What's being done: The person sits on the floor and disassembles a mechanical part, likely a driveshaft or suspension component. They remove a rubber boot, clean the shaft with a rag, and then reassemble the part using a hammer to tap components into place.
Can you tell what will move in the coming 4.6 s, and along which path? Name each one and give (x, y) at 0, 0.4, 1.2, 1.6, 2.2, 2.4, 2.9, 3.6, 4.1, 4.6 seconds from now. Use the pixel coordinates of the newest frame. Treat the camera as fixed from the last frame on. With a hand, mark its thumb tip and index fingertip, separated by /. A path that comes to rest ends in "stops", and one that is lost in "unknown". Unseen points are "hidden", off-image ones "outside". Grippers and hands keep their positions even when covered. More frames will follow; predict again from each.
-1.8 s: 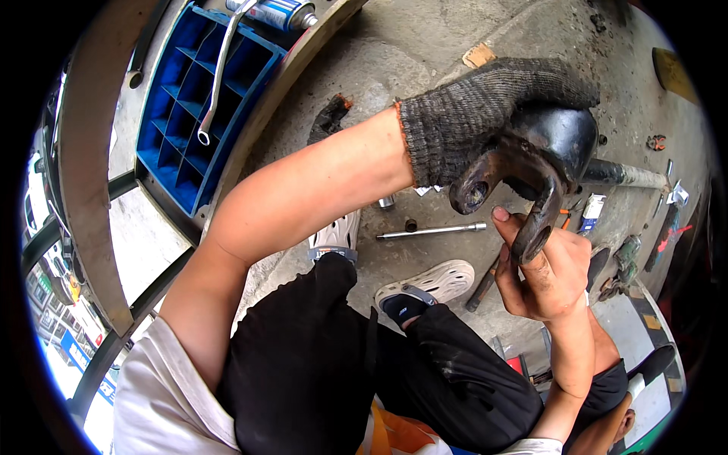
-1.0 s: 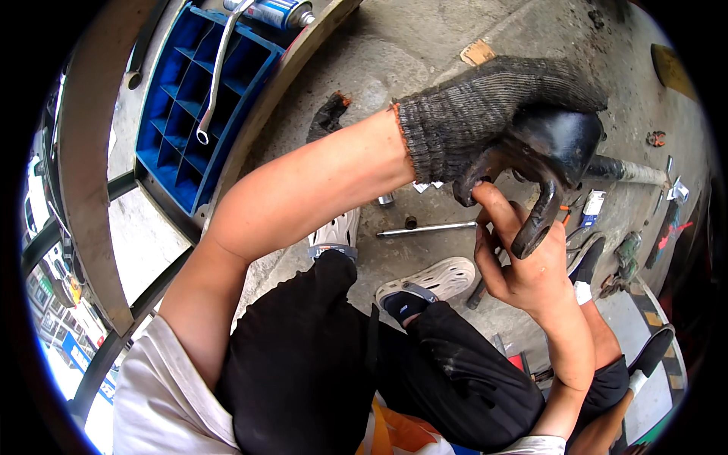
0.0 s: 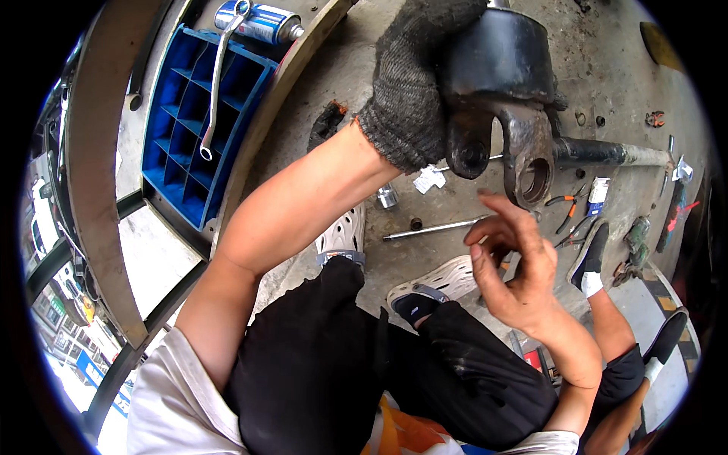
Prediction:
black metal slip yoke: (500, 97) (498, 91) (503, 94) (490, 95) (477, 97) (477, 96) (428, 62) (433, 123) (489, 56) (448, 62)
left hand: (475, 18)/(547, 56) (461, 6)/(546, 65) (478, 9)/(543, 62) (458, 10)/(549, 78) (423, 5)/(552, 71) (407, 14)/(538, 63) (330, 9)/(447, 27) (412, 146)/(401, 107) (457, 69)/(465, 35) (411, 81)/(436, 36)
right hand: (480, 249)/(486, 195) (503, 237)/(535, 153) (490, 224)/(485, 151) (522, 216)/(515, 193) (502, 192)/(482, 131) (503, 161)/(481, 115) (432, 225)/(414, 151) (467, 259)/(467, 234) (468, 249)/(465, 224) (470, 243)/(469, 219)

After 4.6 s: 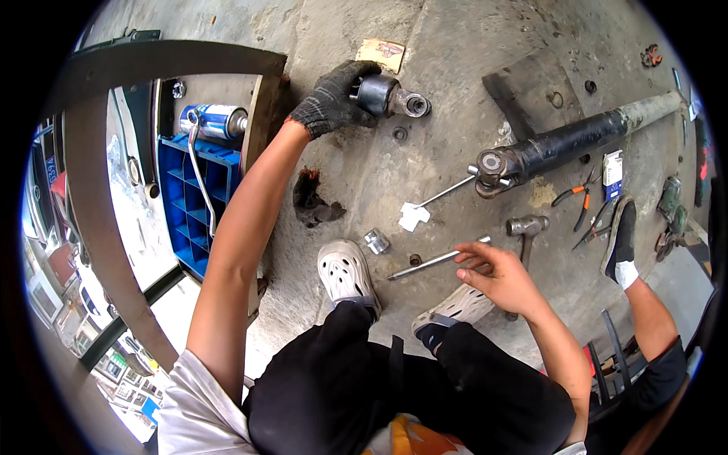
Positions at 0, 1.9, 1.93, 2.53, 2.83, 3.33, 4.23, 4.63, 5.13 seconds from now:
long driveshaft with universal joint: (578, 138) (578, 138) (578, 138) (578, 138) (578, 138) (578, 138) (586, 121) (583, 104) (642, 410)
left hand: (369, 123)/(378, 67) (336, 189)/(336, 166) (337, 183)/(336, 157) (338, 143)/(361, 124) (319, 160)/(341, 135) (465, 204)/(436, 128) (457, 232)/(454, 192) (469, 248)/(476, 210) (360, 218)/(366, 199)
right hand: (459, 275)/(457, 249) (397, 150)/(410, 133) (398, 150)/(410, 133) (337, 200)/(321, 189) (314, 221)/(299, 198) (645, 172)/(653, 122) (618, 123)/(600, 90) (622, 177)/(616, 77) (581, 381)/(635, 308)

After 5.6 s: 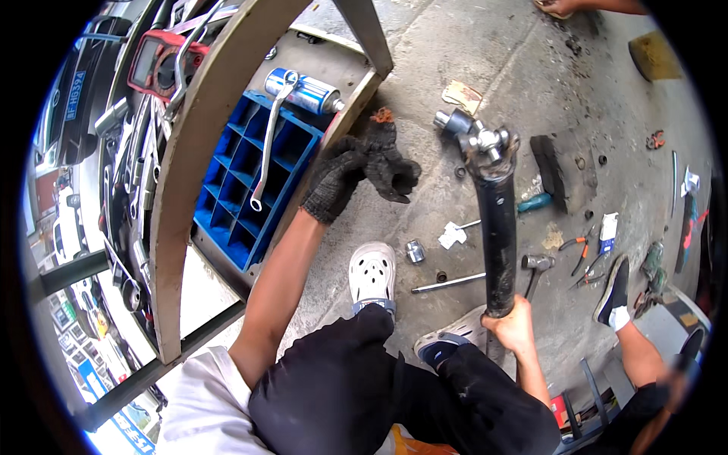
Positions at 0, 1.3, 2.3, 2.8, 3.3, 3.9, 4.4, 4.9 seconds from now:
long driveshaft with universal joint: (499, 245) (450, 272) (449, 261) (451, 259) (453, 261) (448, 253) (446, 256) (445, 259)
dark glove rag with orange cuff: (388, 163) (410, 170) (454, 188) (386, 141) (452, 191) (430, 135) (443, 179) (435, 180)
left hand: (362, 157)/(363, 153) (419, 174)/(417, 178) (430, 189)/(443, 168) (384, 138)/(378, 133) (419, 187)/(442, 169) (411, 153)/(418, 130) (418, 178)/(435, 163) (412, 179)/(420, 159)
right hand: (485, 319)/(495, 305) (460, 332)/(465, 310) (460, 321)/(469, 298) (465, 321)/(473, 299) (465, 318)/(474, 295) stops

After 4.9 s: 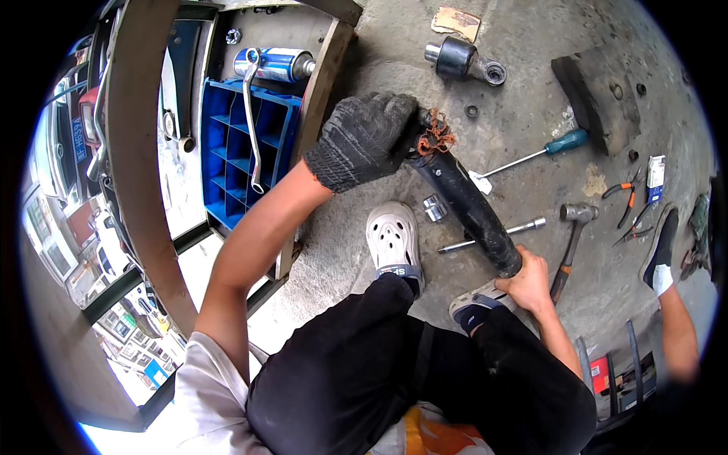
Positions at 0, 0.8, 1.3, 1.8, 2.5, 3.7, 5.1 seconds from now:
long driveshaft with universal joint: (474, 212) (477, 208) (489, 217) (487, 215) (492, 219) (499, 213) (484, 212)
dark glove rag with orange cuff: (423, 129) (414, 122) (355, 68) (425, 128) (420, 122) (409, 127) (374, 125)
left hand: (408, 129)/(411, 105) (395, 126)/(404, 103) (351, 74)/(354, 50) (426, 126)/(430, 107) (423, 125)/(425, 111) (419, 123)/(439, 116) (358, 117)/(390, 96)
right hand: (500, 280)/(511, 250) (505, 281)/(513, 252) (515, 296)/(518, 273) (512, 291)/(517, 268) (514, 291)/(519, 269) (517, 291)/(520, 262) (457, 250)/(469, 206)

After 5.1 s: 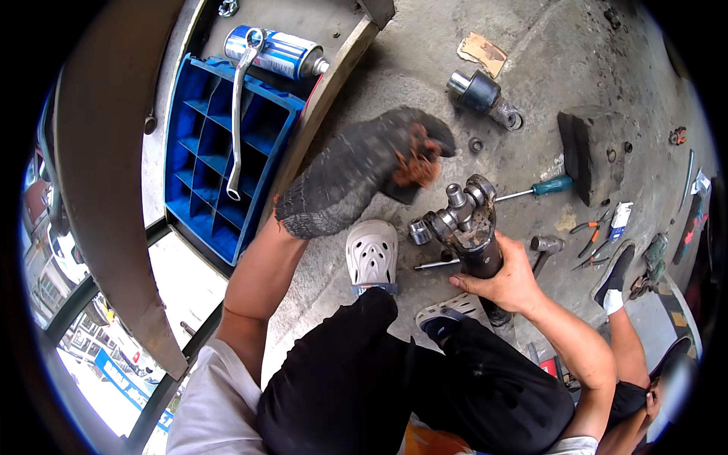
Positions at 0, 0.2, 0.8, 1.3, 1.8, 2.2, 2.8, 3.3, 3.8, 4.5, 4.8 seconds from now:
long driveshaft with universal joint: (479, 250) (477, 249) (465, 257) (479, 257) (495, 259) (490, 261) (477, 253) (464, 242) (467, 232) (465, 237) (463, 239)
dark glove rag with orange cuff: (412, 168) (441, 183) (428, 208) (452, 197) (473, 190) (456, 204) (420, 212) (445, 185) (457, 193) (442, 164) (462, 183)
left hand: (401, 160)/(430, 136) (454, 206)/(462, 179) (442, 205)/(450, 185) (469, 200)/(463, 181) (466, 211)/(482, 193) (473, 207)/(475, 193) (457, 187)/(458, 177) (463, 231)/(455, 180) (450, 218)/(480, 177) (447, 173)/(446, 148) (447, 216)/(462, 201)
right hand: (452, 283)/(464, 240) (451, 281)/(464, 239) (444, 281)/(457, 242) (454, 279)/(466, 240) (471, 286)/(481, 253) (465, 281)/(478, 246) (456, 270)/(471, 234) (449, 263)/(469, 228) (455, 256)/(473, 226) (460, 260)/(474, 229) (457, 263)/(471, 230)

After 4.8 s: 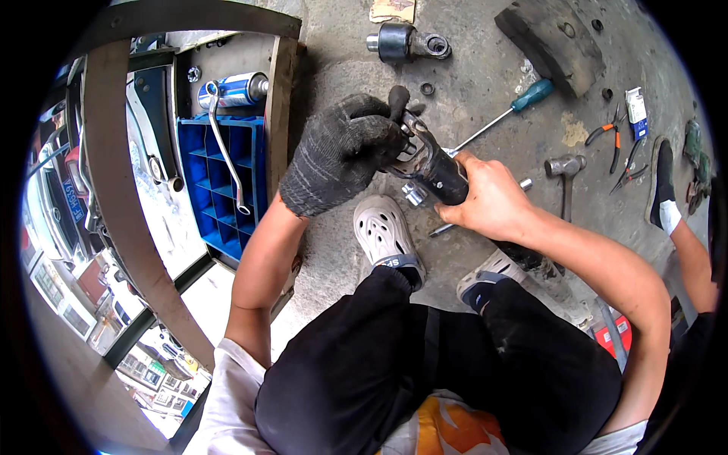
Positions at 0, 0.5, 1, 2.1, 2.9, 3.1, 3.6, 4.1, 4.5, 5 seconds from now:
long driveshaft with universal joint: (447, 182) (448, 184) (453, 179) (463, 187) (466, 195) (470, 193) (468, 203) (457, 191) (464, 197) (522, 196)
dark glove rag with orange cuff: (390, 119) (404, 114) (416, 126) (393, 131) (367, 151) (382, 133) (372, 150) (332, 140) stops
left hand: (393, 156)/(398, 135) (386, 146)/(402, 123) (400, 132)/(398, 106) (402, 143)/(408, 123) (399, 130)/(405, 113) (404, 144)/(410, 122) (388, 150)/(384, 143) (407, 154)/(389, 119) (453, 166)/(433, 135) (469, 130)/(455, 114)
right hand: (447, 208)/(456, 171) (451, 210)/(460, 173) (454, 205)/(461, 172) (458, 214)/(465, 178) (459, 220)/(465, 185) (463, 218)/(468, 183) (458, 228)/(465, 188) (452, 213)/(462, 182) (463, 217)/(469, 185) (515, 216)/(521, 185)

